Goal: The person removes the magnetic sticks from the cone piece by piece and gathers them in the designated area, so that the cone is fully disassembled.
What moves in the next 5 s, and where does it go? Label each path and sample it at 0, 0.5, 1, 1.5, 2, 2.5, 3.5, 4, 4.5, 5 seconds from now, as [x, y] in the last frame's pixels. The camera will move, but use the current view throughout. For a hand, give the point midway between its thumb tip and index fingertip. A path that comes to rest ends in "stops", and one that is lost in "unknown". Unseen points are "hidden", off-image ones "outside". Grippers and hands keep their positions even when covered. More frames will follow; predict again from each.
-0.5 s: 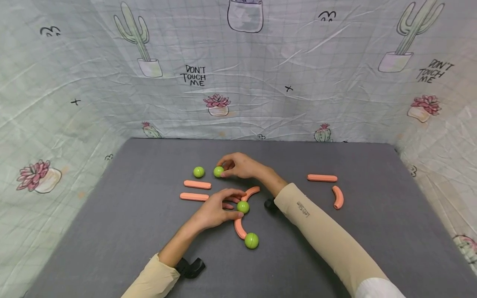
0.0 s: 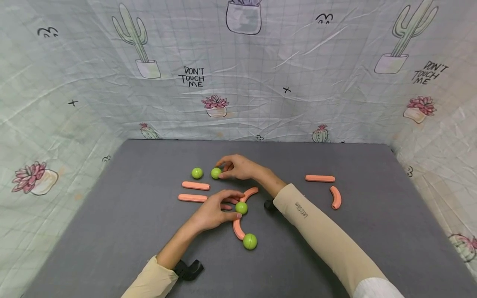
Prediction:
curved pink magnetic stick: [249, 193] [249, 193] [248, 192] [252, 192] [256, 192] [259, 191] [270, 191] [278, 190] [285, 189] [294, 187]
green ball: [241, 208] [242, 207] [242, 204] [244, 202] [246, 202] [245, 196] stops
curved pink magnetic stick: [237, 229] [237, 229] [237, 225] [236, 221] [237, 221] [237, 215] stops
green ball: [250, 241] [250, 241] [248, 238] [244, 235] [243, 235] [245, 228] stops
left hand: [241, 206] [241, 205] [241, 201] [241, 199] [246, 202] [246, 198] stops
right hand: [216, 172] [228, 175] [242, 185] [248, 190] [254, 192] [258, 195] [264, 190] [271, 190] [279, 194] [288, 190]

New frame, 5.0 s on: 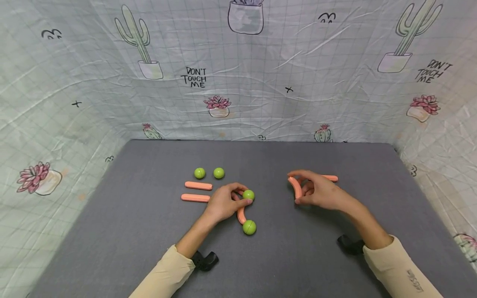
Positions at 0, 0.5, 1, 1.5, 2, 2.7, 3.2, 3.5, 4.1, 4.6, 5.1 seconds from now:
curved pink magnetic stick: [297, 187] [309, 185] [320, 188] [326, 193] [328, 194] stops
curved pink magnetic stick: [241, 214] [241, 214] [241, 214] [241, 214] [241, 215] [241, 211] [241, 210] [242, 207] stops
left hand: [248, 197] [248, 197] [248, 197] [248, 197] [249, 198] [241, 205] [243, 205] [244, 203] stops
right hand: [291, 189] [303, 189] [313, 190] [319, 195] [323, 197] [319, 196] [304, 186] [289, 187] [264, 192] [252, 195] [251, 198]

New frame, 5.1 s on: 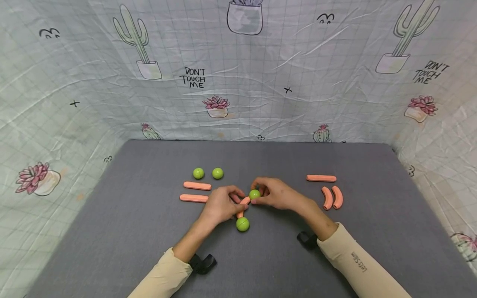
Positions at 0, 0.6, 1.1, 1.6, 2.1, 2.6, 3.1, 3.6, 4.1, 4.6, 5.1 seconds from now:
green ball: [255, 195] [258, 196] [260, 192] [255, 185] [250, 182] [244, 179] [237, 176] stops
curved pink magnetic stick: [242, 205] [243, 205] [243, 205] [244, 206] [244, 206] [244, 205] [245, 205] [246, 204] [248, 203] [252, 200] [255, 197]
green ball: [242, 223] [241, 223] [242, 223] [244, 223] [243, 224] [243, 223] [243, 222] [243, 221] [242, 219] [243, 213] [244, 207]
left hand: [245, 202] [246, 203] [247, 203] [246, 205] [247, 213] [246, 215] [245, 215] [245, 214] [245, 213] [244, 210] [246, 207]
right hand: [250, 198] [253, 198] [255, 193] [252, 186] [247, 184] [241, 180] [235, 177] [232, 176] [240, 177] [251, 189] [257, 197]

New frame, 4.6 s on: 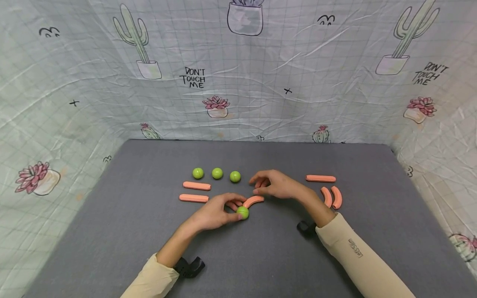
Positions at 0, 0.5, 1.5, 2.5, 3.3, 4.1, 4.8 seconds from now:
curved pink magnetic stick: [252, 200] [255, 197] [260, 199] [272, 195] [284, 190] [306, 186] [315, 192]
green ball: [242, 213] [244, 207] [246, 203] stops
right hand: [250, 189] [256, 197] [263, 204] [266, 195] [279, 195] [300, 189] [309, 192]

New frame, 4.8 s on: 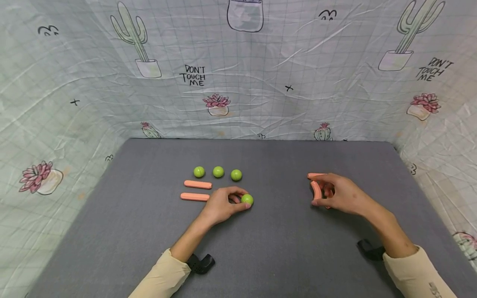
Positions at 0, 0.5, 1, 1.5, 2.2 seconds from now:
green ball: [247, 200] [247, 200] [246, 201] [234, 190] [228, 188]
left hand: [248, 202] [248, 202] [247, 202] [234, 191] [228, 189]

